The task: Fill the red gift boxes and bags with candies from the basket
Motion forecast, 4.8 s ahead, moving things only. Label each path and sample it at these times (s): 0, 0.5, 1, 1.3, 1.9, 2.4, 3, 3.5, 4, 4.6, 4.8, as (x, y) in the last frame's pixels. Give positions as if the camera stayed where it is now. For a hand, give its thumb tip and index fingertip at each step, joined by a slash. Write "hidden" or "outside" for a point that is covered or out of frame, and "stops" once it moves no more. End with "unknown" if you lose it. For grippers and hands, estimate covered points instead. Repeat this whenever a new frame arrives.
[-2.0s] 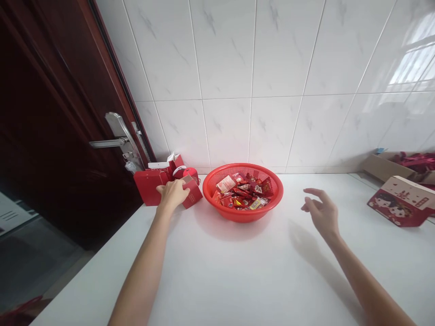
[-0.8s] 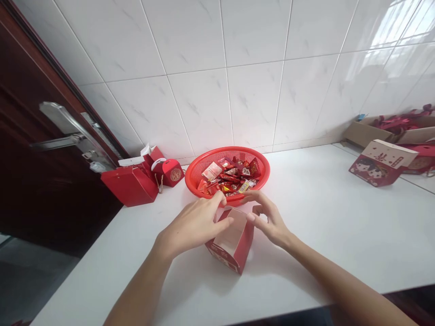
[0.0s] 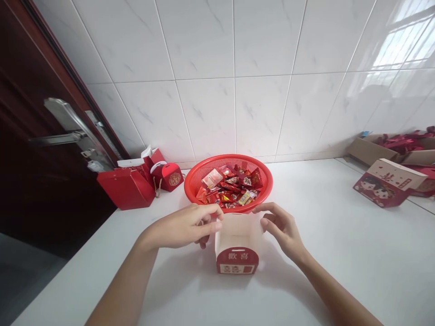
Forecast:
left hand: (225, 226)/(218, 229) (219, 191)/(218, 192) (233, 173)/(236, 174) (251, 183)/(247, 172) (242, 191)/(239, 184) (233, 189)/(234, 185) (244, 189)/(243, 187) (239, 181)/(241, 181) (243, 191)/(240, 189) (252, 175)/(245, 176) (256, 179)/(249, 179)
right hand: (262, 217)/(256, 213) (263, 207)/(262, 215) (254, 221)/(252, 228) (253, 222)/(250, 228) (252, 223)/(249, 227) (253, 224)/(250, 227) (253, 224)/(250, 227) (255, 218)/(252, 222) (258, 212)/(255, 217) (265, 186)/(262, 188) (251, 164)/(250, 171)

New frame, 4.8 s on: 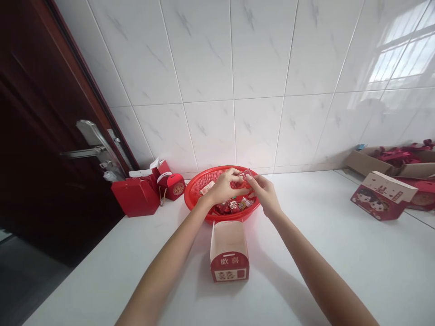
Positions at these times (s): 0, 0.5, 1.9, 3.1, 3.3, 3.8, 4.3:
handful of red wrapped candies: (242, 179) (239, 169) (235, 175) (250, 173) stops
left hand: (251, 190)/(245, 190) (238, 176)/(231, 181) (231, 179)/(229, 176) unknown
right hand: (245, 176)/(246, 183) (242, 164)/(246, 170) (230, 172)/(234, 173) (243, 171)/(248, 171) (243, 171)/(248, 171) (242, 170)/(245, 171) (241, 171)/(245, 172)

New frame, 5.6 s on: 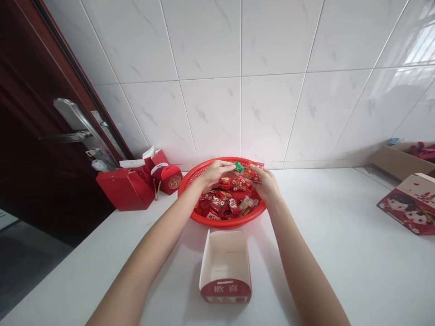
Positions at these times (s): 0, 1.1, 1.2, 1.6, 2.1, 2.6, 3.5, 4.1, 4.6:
handful of red wrapped candies: (254, 171) (255, 166) (255, 167) (248, 167) (254, 162) (254, 162) (253, 162) (254, 162) (257, 161)
green wrapped candy: (239, 168) (234, 169) (233, 170) (230, 174) (232, 166) (233, 165) (232, 167) (232, 167) (231, 164)
left hand: (240, 168)/(239, 171) (237, 174)/(232, 164) (236, 174)/(231, 164) (230, 171)/(229, 158) (238, 176)/(233, 160) (236, 177)/(229, 156) (235, 180)/(228, 151) (238, 179)/(235, 159) (236, 172)/(232, 156)
right hand: (247, 164)/(250, 166) (247, 165)/(246, 165) (247, 166)/(246, 165) (238, 173)/(240, 170) (237, 171)/(245, 166) (238, 171)/(245, 167) (235, 171)/(244, 168) (236, 171)/(242, 168) (236, 172)/(242, 165)

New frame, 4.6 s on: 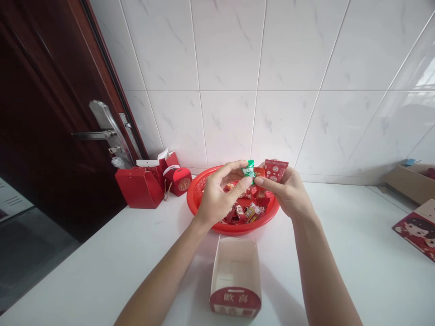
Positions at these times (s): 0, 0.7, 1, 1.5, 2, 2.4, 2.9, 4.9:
red printed gift box with arched flaps: (235, 277) (235, 277) (235, 277) (235, 277) (235, 277) (235, 277) (235, 277) (237, 298)
handful of red wrapped candies: (274, 171) (274, 169) (269, 172) (277, 170) (276, 170) (281, 168) (272, 175) (241, 245)
green wrapped candy: (249, 171) (248, 171) (249, 173) (256, 172) (255, 173) (260, 170) (248, 180) (224, 285)
left hand: (252, 180)/(249, 164) (250, 178)/(245, 164) (251, 181)/(248, 167) (248, 193)/(250, 187) (243, 220)/(249, 208) (249, 188)/(244, 174) (247, 193)/(240, 171) (233, 317)/(241, 282)
right hand: (254, 180)/(257, 173) (259, 168)/(256, 170) (250, 181)/(248, 173) (257, 174)/(260, 170) (257, 176)/(260, 170) (262, 174)/(263, 171) (253, 182)/(254, 175) (229, 265)/(226, 257)

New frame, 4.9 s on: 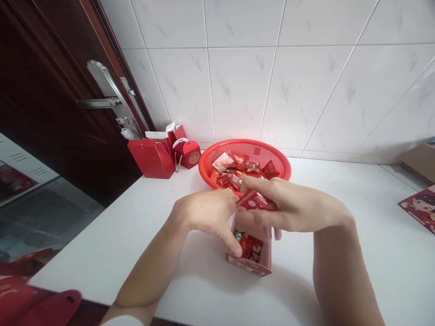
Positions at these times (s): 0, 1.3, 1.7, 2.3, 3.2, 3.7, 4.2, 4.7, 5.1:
red printed gift box with arched flaps: (249, 246) hidden (249, 242) (249, 250) (250, 249) (250, 250) (250, 251) (285, 240) (351, 210)
handful of red wrapped candies: (256, 205) (248, 241) (248, 241) hidden hidden hidden hidden hidden hidden
right hand: (246, 220)/(242, 214) (258, 218)/(257, 220) (273, 209)/(266, 202) (260, 220)/(261, 217) (267, 229)/(266, 215) (258, 241)/(258, 228) (254, 271)/(253, 224) (285, 243)/(280, 216) (364, 213)/(356, 195)

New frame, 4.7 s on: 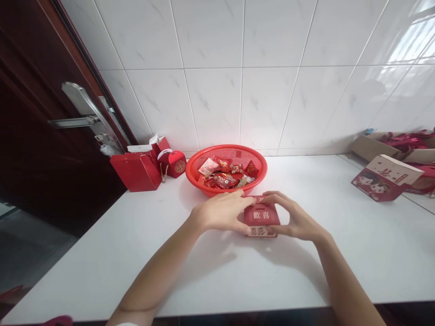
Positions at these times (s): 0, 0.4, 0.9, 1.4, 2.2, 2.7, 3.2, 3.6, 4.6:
red printed gift box with arched flaps: (261, 217) (315, 191) (320, 189) (358, 182) (365, 182) stops
red gift box with oval window: (137, 170) (137, 170) (137, 170) (137, 170) (137, 170) (140, 174) (159, 188) (187, 211) (233, 211)
left hand: (253, 233)/(253, 211) (263, 245)/(265, 225) (267, 255)/(269, 236) (264, 252)/(268, 235) (222, 173)/(224, 170) (149, 153)/(139, 150) unknown
right hand: (267, 225)/(260, 204) (324, 192)/(318, 179) (285, 203)/(283, 187) (323, 189)/(327, 180) (283, 193)/(280, 192) (238, 246)/(230, 250) (240, 241)/(232, 246) (242, 231)/(239, 220) (243, 225)/(243, 201)

